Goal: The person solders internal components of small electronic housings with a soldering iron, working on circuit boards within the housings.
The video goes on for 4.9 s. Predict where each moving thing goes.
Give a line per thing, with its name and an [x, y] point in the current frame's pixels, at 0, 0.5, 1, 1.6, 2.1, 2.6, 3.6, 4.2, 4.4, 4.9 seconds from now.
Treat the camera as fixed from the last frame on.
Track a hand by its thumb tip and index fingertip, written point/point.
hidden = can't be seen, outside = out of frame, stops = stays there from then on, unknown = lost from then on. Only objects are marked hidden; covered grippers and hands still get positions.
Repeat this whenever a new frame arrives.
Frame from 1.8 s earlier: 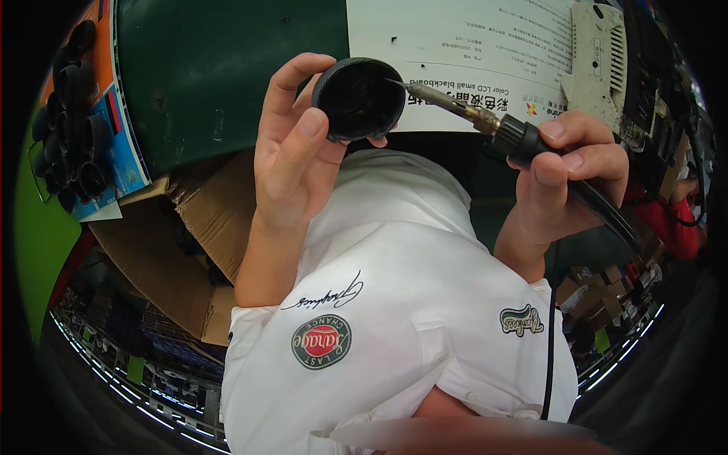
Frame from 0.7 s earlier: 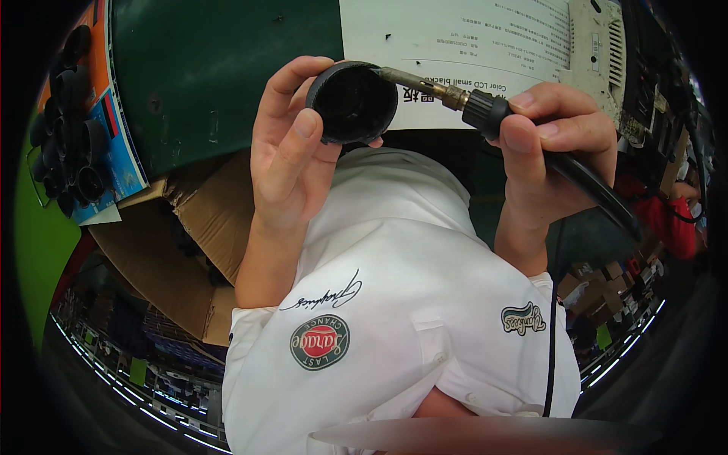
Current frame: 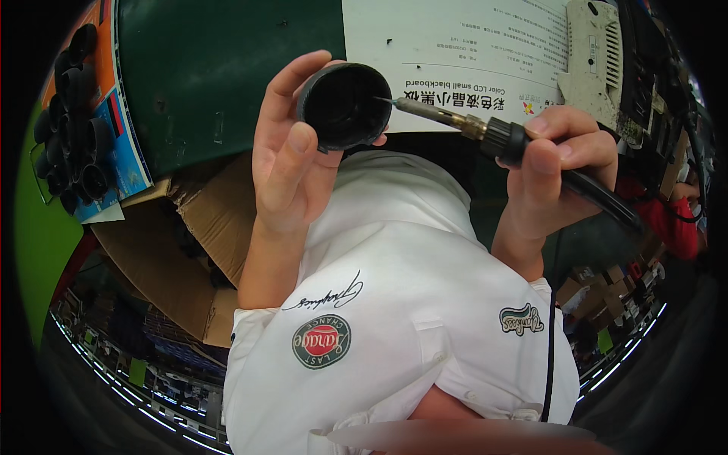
black plastic dome housing: [346, 106] [350, 100] [353, 103] [350, 103] [348, 104] [330, 94] hidden hidden hidden hidden
black-handled soldering iron: [512, 143] [530, 146] [506, 127] [494, 122] [495, 127] [536, 145] [628, 208] hidden [684, 86] [673, 104]
left hand: [302, 120]/[316, 50] [308, 120]/[309, 49] [318, 120]/[317, 61] [317, 121]/[314, 61] [307, 119]/[309, 60] [281, 114]/[292, 51] unknown
right hand: [504, 143]/[554, 143] [530, 164]/[575, 162] [507, 138]/[548, 142] [483, 126]/[535, 133] [485, 130]/[536, 141] [534, 156]/[569, 159] [614, 218]/[626, 208] unknown

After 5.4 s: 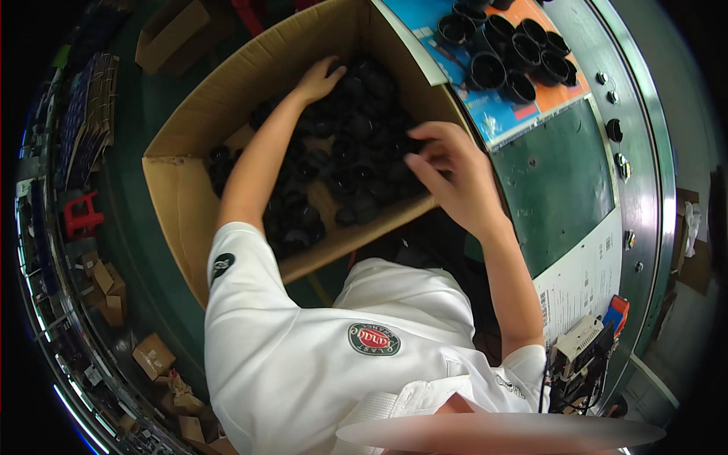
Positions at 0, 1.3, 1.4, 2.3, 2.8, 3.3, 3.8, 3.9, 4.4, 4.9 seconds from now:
bunch of black dome housings: hidden [363, 151] [358, 149] [324, 132] [569, 212] [590, 278] [597, 244] [600, 245] [592, 258] [599, 272]
left hand: [341, 67]/[338, 55] [350, 116]/[369, 123] [342, 117]/[358, 122] [303, 118]/[324, 105] [586, 187]/[589, 172] [603, 274]/[605, 255] [595, 247]/[607, 236] [606, 228]/[615, 216] [621, 242]/[617, 241] [612, 271]/[619, 260]
right hand: [416, 162]/[418, 139] [367, 143]/[376, 108] [359, 145]/[369, 106] [339, 164]/[344, 99] [567, 247]/[620, 221] [583, 293]/[612, 286] [584, 268]/[608, 255] [587, 269]/[612, 259] [599, 267]/[613, 268] [608, 281]/[617, 285]

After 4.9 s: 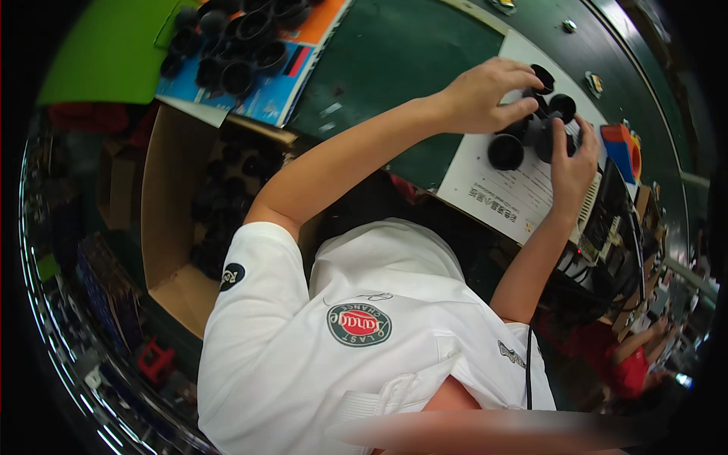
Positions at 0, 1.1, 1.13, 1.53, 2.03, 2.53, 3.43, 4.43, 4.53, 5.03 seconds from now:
bunch of black dome housings: hidden hidden hidden [303, 187] [295, 197] [285, 211] [294, 208] [222, 155] [289, 112] [479, 77]
left hand: [534, 108]/[540, 87] [274, 203]/[273, 204] [275, 200]/[275, 201] [273, 178]/[281, 182] [267, 180]/[292, 180] [248, 196]/[279, 189] [276, 202]/[285, 192] [210, 163]/[216, 125] [279, 117]/[284, 83] [469, 79]/[494, 64]
right hand: [560, 120]/[580, 116] [282, 176]/[294, 155] [285, 178]/[299, 156] [301, 184]/[309, 157] [276, 193]/[293, 166] [256, 192]/[285, 172] [293, 210]/[292, 182] [256, 173]/[208, 120] [318, 142]/[289, 69] [483, 104]/[498, 51]

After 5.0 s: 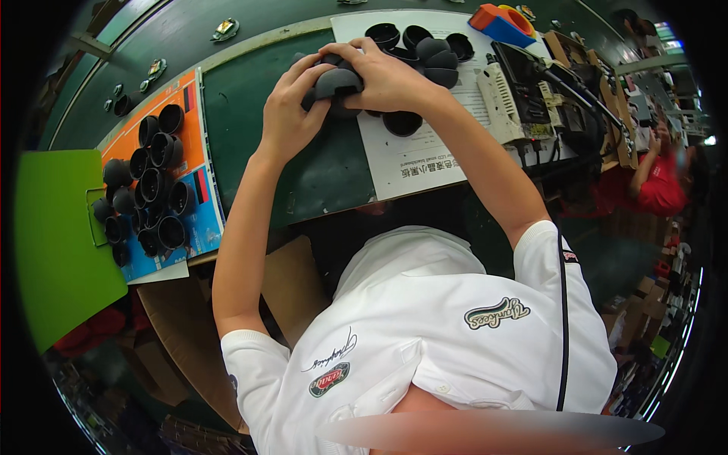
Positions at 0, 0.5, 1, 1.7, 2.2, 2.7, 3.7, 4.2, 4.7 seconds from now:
bunch of black dome housings: [332, 84] [321, 94] [324, 95] [320, 104] stops
bunch of black dome housings: hidden hidden hidden hidden [303, 301] [311, 304] [298, 297] [260, 357] [211, 255]
left hand: [324, 95]/[331, 66] [307, 128]/[317, 79] [313, 110]/[292, 79] [290, 328]/[295, 329] [304, 313]/[300, 312] [289, 313]/[302, 297] [275, 307]/[282, 285] [235, 363]/[236, 335] [167, 266]/[172, 222]
right hand: [353, 102]/[327, 52] [337, 119]/[317, 60] [313, 80]/[298, 56] [262, 319]/[253, 309] [293, 308]/[291, 283] [304, 317]/[297, 287] [288, 324]/[275, 296] [262, 371]/[225, 353] [216, 273]/[146, 246]

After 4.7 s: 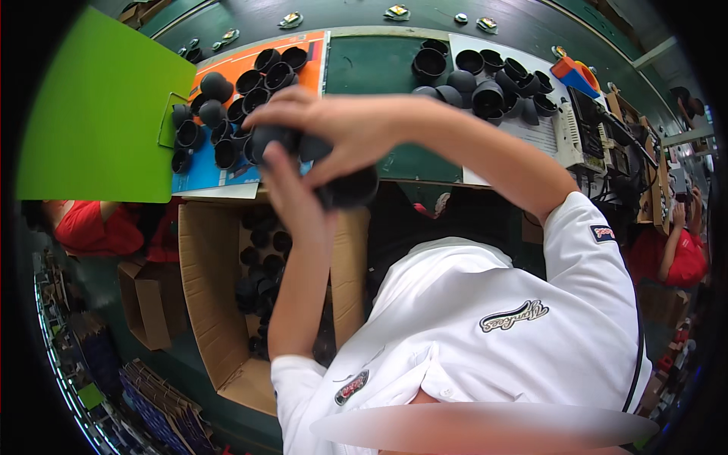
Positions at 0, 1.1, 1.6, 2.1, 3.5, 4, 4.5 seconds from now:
bunch of black dome housings: [316, 159] [397, 82] [405, 78] [388, 83] stops
left hand: [267, 149]/[277, 127] [385, 78]/[396, 66] [378, 84]/[357, 66] [232, 276]/[228, 274] [298, 246]/[300, 252] [302, 264]/[323, 264] [303, 266]/[317, 256]
right hand: [314, 176]/[257, 120] [407, 79]/[397, 33] [397, 61]/[385, 43] [280, 234]/[262, 229] [323, 263]/[314, 234] [317, 268]/[320, 245] [327, 273]/[333, 266]

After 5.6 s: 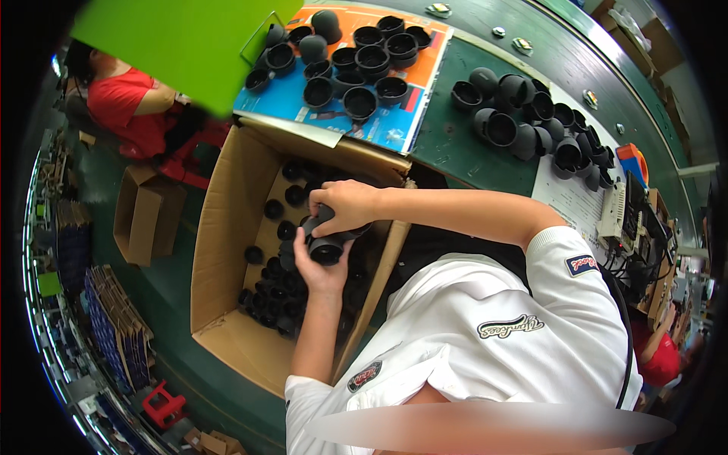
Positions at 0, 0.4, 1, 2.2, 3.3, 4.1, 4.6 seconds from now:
black-handled soldering iron: hidden hidden [658, 232] [658, 232] [658, 232] [649, 256] [642, 272]
bunch of black dome housings: [330, 233] [419, 163] [583, 188] [591, 187] stops
black plastic dome housing: hidden hidden hidden [487, 246] [533, 185] [539, 187] [539, 187]
left hand: [299, 232]/[317, 214] [400, 171]/[391, 142] [579, 195]/[584, 167] [488, 256]/[496, 241] [531, 194]/[549, 190] [533, 218]/[548, 214] [539, 223]/[554, 220]
right hand: [322, 236]/[323, 214] [427, 179]/[427, 146] [571, 199]/[590, 193] [593, 214]/[604, 200] [596, 209]/[599, 205] [657, 210]/[656, 208] [651, 276]/[659, 277]

